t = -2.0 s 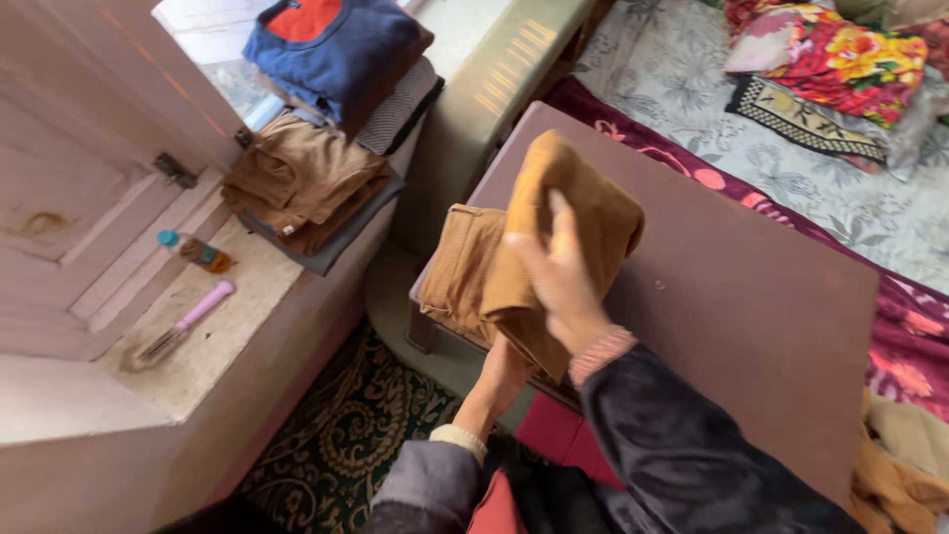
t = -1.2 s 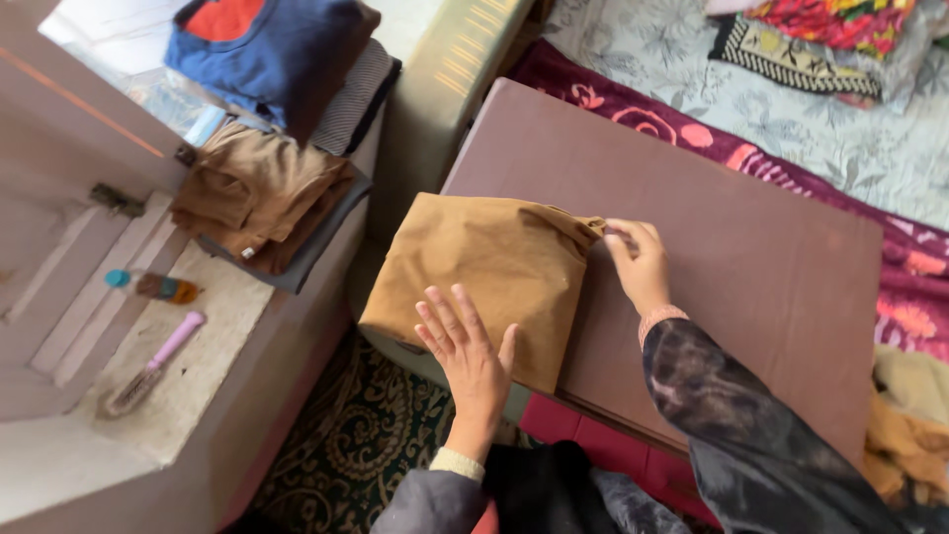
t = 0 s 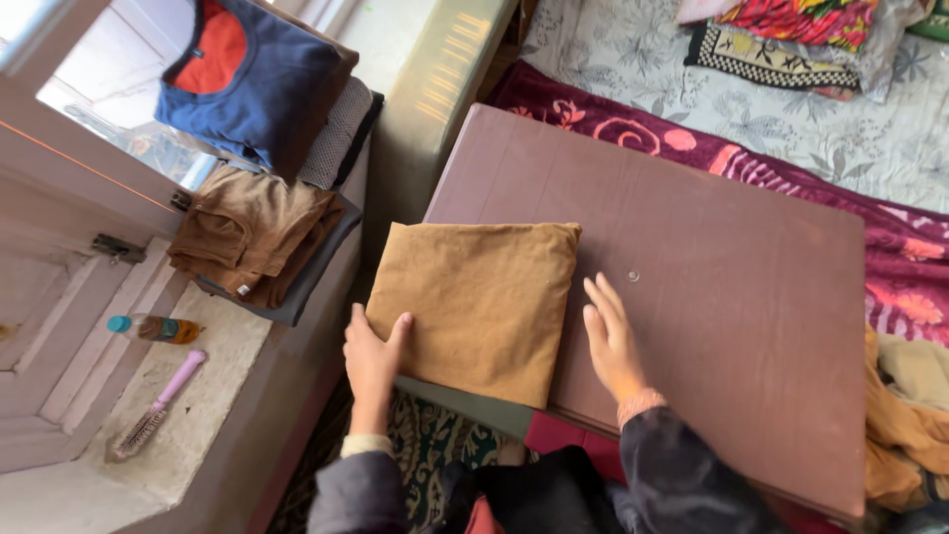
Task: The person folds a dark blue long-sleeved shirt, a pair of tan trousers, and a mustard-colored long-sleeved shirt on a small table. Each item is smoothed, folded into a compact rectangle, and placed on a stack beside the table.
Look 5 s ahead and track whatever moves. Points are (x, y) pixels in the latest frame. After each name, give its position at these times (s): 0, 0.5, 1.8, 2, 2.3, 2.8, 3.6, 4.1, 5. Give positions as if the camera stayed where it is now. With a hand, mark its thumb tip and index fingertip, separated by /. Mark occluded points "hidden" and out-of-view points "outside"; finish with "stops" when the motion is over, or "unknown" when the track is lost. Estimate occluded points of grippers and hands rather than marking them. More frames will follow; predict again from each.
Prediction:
tan trousers: (474, 309) (490, 306) (583, 310) (601, 313) (585, 310) (588, 313) (525, 305) (331, 295) (288, 236)
left hand: (413, 316)/(358, 304) (423, 321)/(420, 316) (587, 421)/(528, 347) (583, 418)/(528, 347) (548, 408)/(523, 345) (597, 397)/(573, 340) (476, 351)/(463, 320) (234, 335)/(242, 314) (207, 238)/(194, 223)
right hand: (588, 309)/(588, 282) (583, 328)/(576, 302) (653, 326)/(663, 331) (680, 341)/(675, 346) (650, 378)/(654, 381) (606, 359)/(622, 315) (585, 295)/(571, 287) (360, 279)/(363, 267) (275, 252)/(291, 242)

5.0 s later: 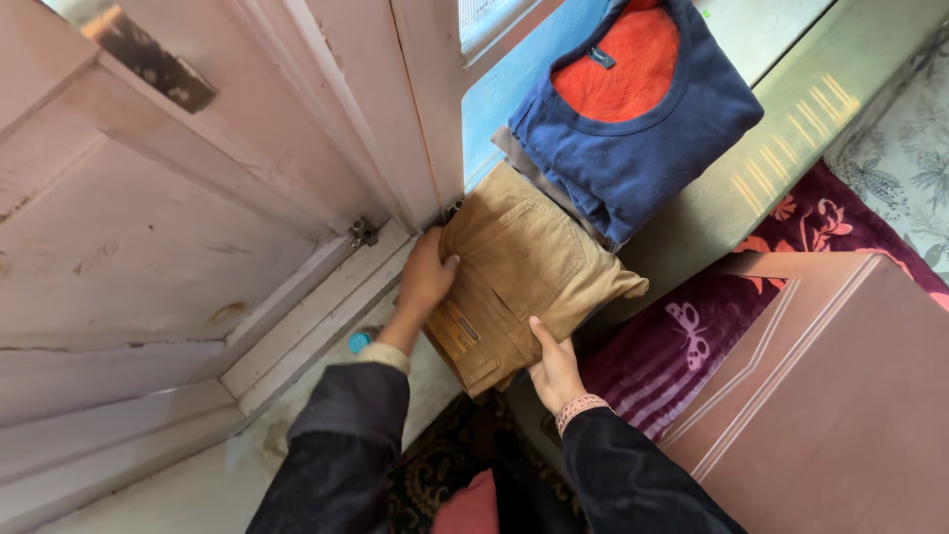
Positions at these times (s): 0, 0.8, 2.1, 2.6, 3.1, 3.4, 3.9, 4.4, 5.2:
tan trousers: (522, 277) (471, 258) stops
left hand: (456, 257)/(445, 228) (652, 342)/(674, 283) outside outside outside outside outside outside outside
right hand: (534, 321)/(540, 302) (720, 367)/(799, 346) outside outside outside outside outside unknown

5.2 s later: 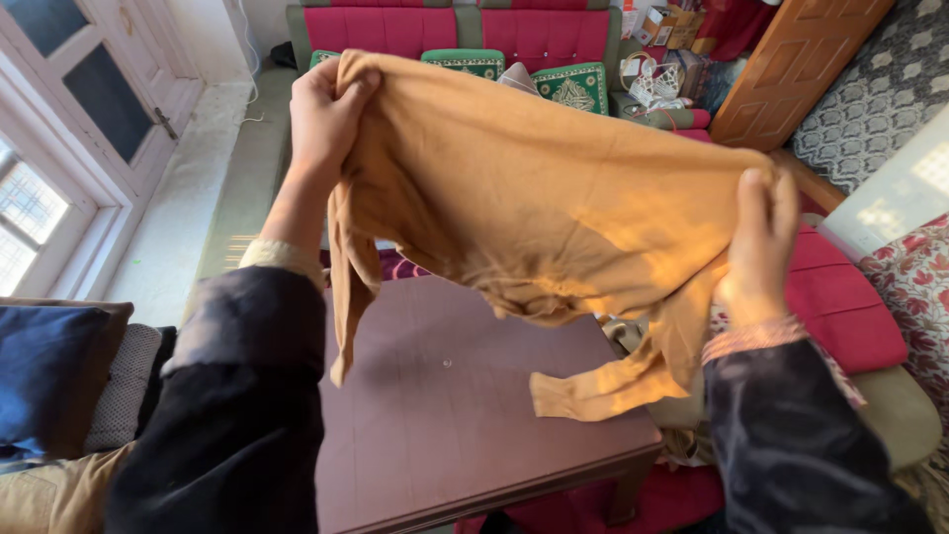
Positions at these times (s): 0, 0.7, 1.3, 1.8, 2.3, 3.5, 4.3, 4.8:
mustard long-sleeved shirt: (549, 208) (461, 337) (399, 352) (372, 220) (441, 366) (453, 357) (431, 365) (465, 349)
left hand: (378, 87)/(376, 76) (442, 423)/(427, 431) (272, 463)/(278, 429) (126, 226)/(96, 215) (302, 475)/(291, 470) (364, 490)/(353, 449) (297, 508)/(270, 488) (443, 455)/(413, 422)
right hand: (743, 181)/(735, 178) (544, 363)/(545, 363) (545, 307)/(521, 297) (600, 148)/(571, 140) (624, 347)/(621, 342) (416, 434)/(411, 450) (463, 431)/(476, 421) (549, 394)/(559, 378)

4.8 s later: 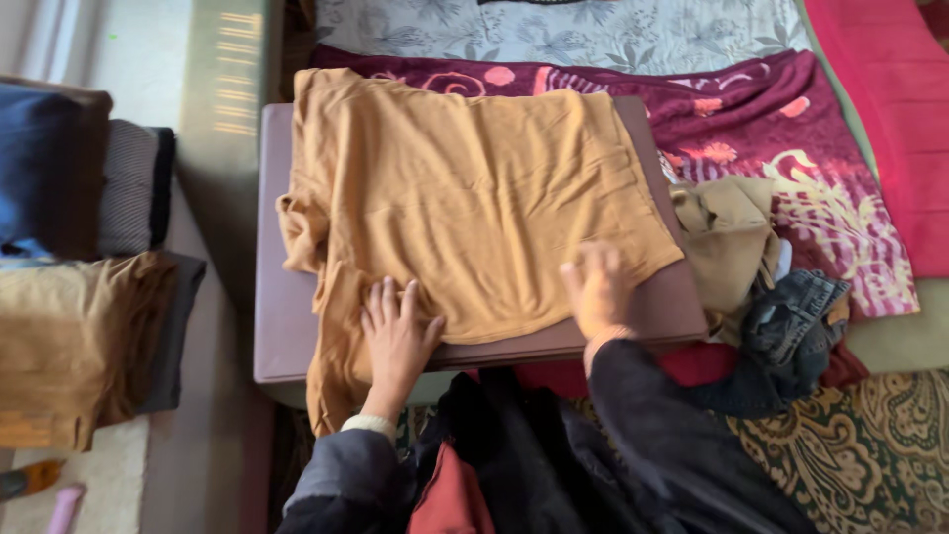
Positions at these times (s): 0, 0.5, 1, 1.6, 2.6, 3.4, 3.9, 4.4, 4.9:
mustard long-sleeved shirt: (474, 208) (481, 216) (481, 242) (448, 224) (430, 205) (445, 213) (459, 219) (428, 211) (438, 212)
left hand: (440, 318)/(409, 283) (420, 308)/(396, 308) (367, 330)/(361, 344) (267, 245)/(270, 245) (279, 201)/(289, 210) (305, 243)/(313, 255) (285, 249)/(300, 239) (260, 225)/(265, 219) (292, 214)/(311, 223)
right hand: (564, 270)/(580, 255) (655, 300)/(654, 281) (491, 296)/(498, 294) (288, 239)/(309, 238) (317, 192)/(325, 198) (332, 201)/(330, 200) (382, 222)/(370, 221) (319, 210)/(315, 185) (298, 248)/(306, 208)

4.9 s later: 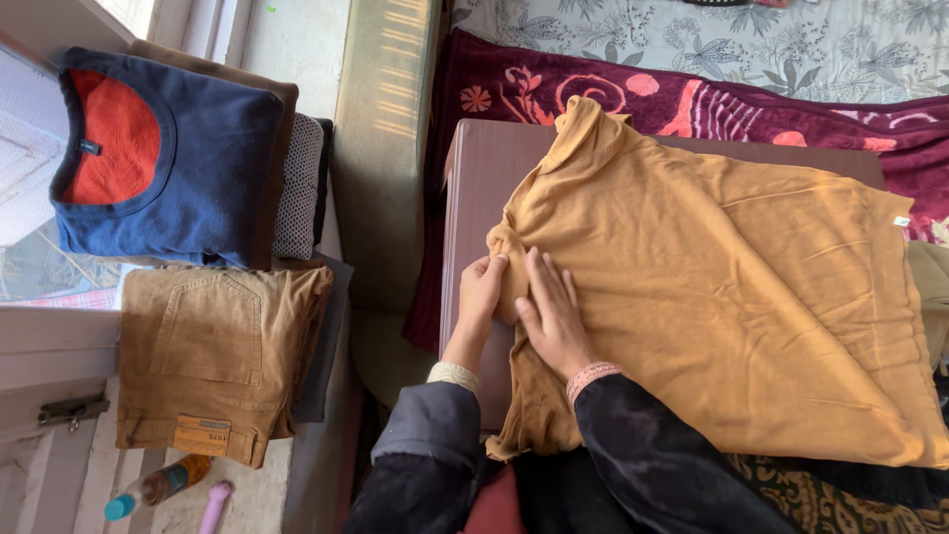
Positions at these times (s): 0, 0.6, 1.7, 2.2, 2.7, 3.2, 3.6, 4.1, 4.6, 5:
mustard long-sleeved shirt: (712, 297) (723, 301) (704, 289) (694, 302) (701, 289) (708, 304) (670, 289) (725, 356) (721, 330) (751, 310)
left hand: (503, 253)/(510, 260) (506, 233)/(461, 200) (669, 336)/(636, 287) (639, 231)/(626, 190) (634, 209)/(617, 165) (567, 373)/(547, 344) (467, 449)/(440, 433) outside/(527, 497) outside (519, 297)/(460, 246)
right hand: (521, 301)/(534, 254) (535, 314)/(547, 266) (802, 305)/(814, 265) (808, 246)/(821, 208) (836, 227)/(846, 187) (851, 391)/(870, 354) (687, 460)/(669, 441) outside/(575, 528) (615, 463)/(593, 446) (747, 420)/(750, 366)

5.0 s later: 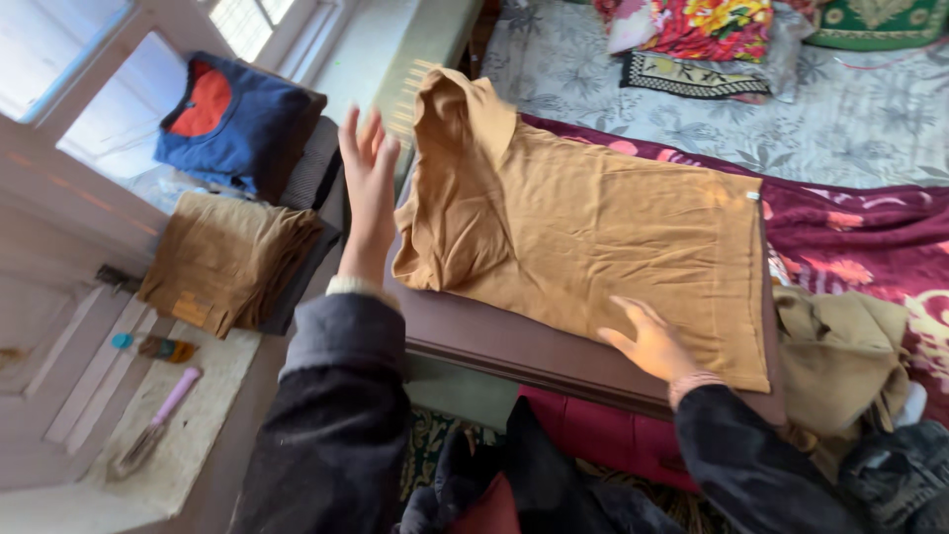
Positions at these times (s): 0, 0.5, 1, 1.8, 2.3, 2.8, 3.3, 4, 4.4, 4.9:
mustard long-sleeved shirt: (601, 237) (591, 217) (589, 231) (593, 242) (587, 242) (610, 232) (581, 237) (550, 239) (541, 232) (557, 233)
left hand: (400, 160)/(378, 136) (450, 264)/(439, 256) (450, 283)/(420, 288) (459, 257)/(441, 234) (542, 304)/(540, 281) (470, 279)/(461, 255) (416, 297)/(401, 284) (417, 274)/(405, 262) (423, 273)/(410, 263) (427, 275)/(415, 264)
right hand: (605, 335)/(616, 298) (754, 324)/(754, 315) (759, 310)/(758, 310) (758, 335)/(774, 345) (751, 235)/(770, 234) (678, 262)/(679, 255) (501, 210)/(518, 207) (546, 161)/(548, 160) (560, 100)/(547, 104) (615, 63)/(601, 64)

